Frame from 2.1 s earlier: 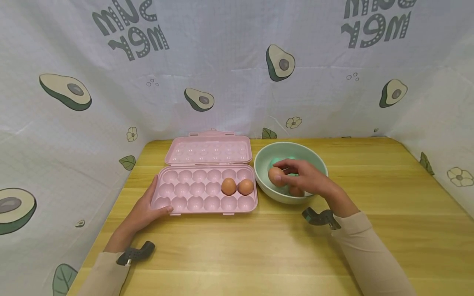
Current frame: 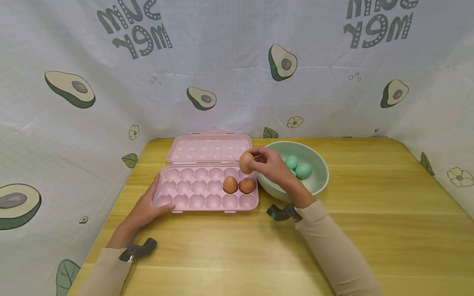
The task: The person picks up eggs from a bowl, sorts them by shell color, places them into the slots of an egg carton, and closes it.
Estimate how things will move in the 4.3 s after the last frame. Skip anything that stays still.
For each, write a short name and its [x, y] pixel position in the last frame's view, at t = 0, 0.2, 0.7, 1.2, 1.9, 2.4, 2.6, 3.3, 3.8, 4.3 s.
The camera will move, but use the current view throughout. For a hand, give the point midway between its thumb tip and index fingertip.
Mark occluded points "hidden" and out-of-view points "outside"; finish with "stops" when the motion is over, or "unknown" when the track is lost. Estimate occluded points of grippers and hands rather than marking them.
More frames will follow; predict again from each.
brown egg: [247, 163] [244, 163] [233, 164] [225, 166] [218, 170] [215, 173] [214, 176] [214, 182] stops
right hand: [255, 158] [252, 159] [241, 161] [232, 162] [226, 167] [222, 171] [221, 173] [220, 179] stops

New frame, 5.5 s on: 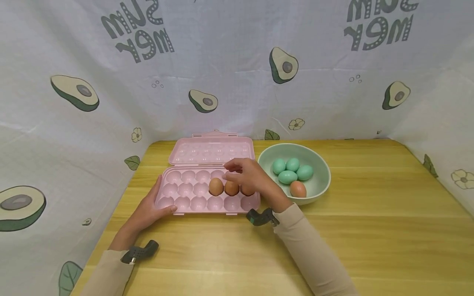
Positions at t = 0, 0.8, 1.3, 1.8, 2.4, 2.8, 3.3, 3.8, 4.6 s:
right hand: [233, 173] [256, 171] [272, 172] [284, 171] [297, 172] [301, 174] [304, 176] [303, 180] [297, 189]

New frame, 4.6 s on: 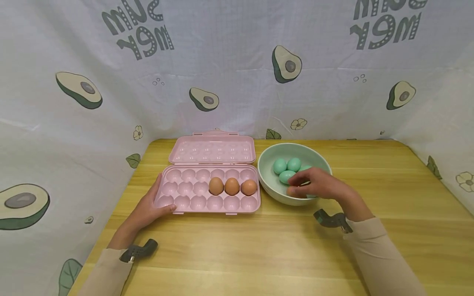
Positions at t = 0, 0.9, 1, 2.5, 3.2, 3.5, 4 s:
brown egg: [294, 192] [295, 190] [295, 190] [289, 180] [270, 168] [259, 166] [242, 166]
right hand: [298, 190] [298, 192] [299, 193] [295, 177] [276, 165] [266, 162] [249, 160]

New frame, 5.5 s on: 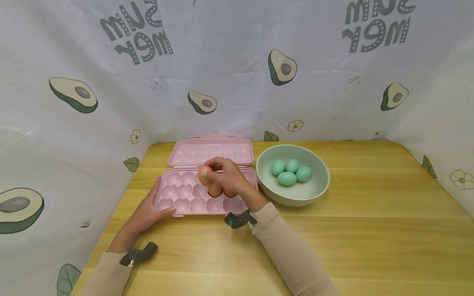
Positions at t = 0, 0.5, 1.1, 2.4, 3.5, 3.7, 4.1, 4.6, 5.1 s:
brown egg: [205, 176] [200, 179] [199, 186] stops
right hand: [211, 170] [207, 175] [205, 182] [204, 185] [211, 174] [216, 172] [223, 166] [240, 163] [255, 166]

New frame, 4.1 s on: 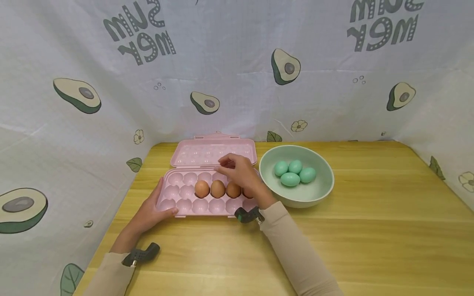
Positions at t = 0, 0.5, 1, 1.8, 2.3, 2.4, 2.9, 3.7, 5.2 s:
right hand: [226, 166] [243, 164] [258, 167] [279, 169] [293, 168] [295, 168] [298, 172] [293, 182] [291, 188]

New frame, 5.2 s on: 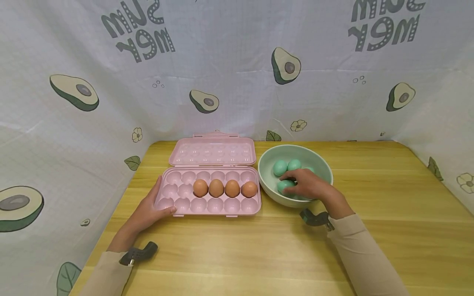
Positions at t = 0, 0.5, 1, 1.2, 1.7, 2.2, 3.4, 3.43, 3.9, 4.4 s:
mint green egg: [286, 187] [284, 184] [281, 180] [280, 179] [276, 173] [267, 176] [253, 193] [253, 194] [252, 196] [251, 199]
right hand: [290, 188] [289, 184] [286, 179] [284, 177] [282, 172] [275, 175] [259, 195] [259, 195] stops

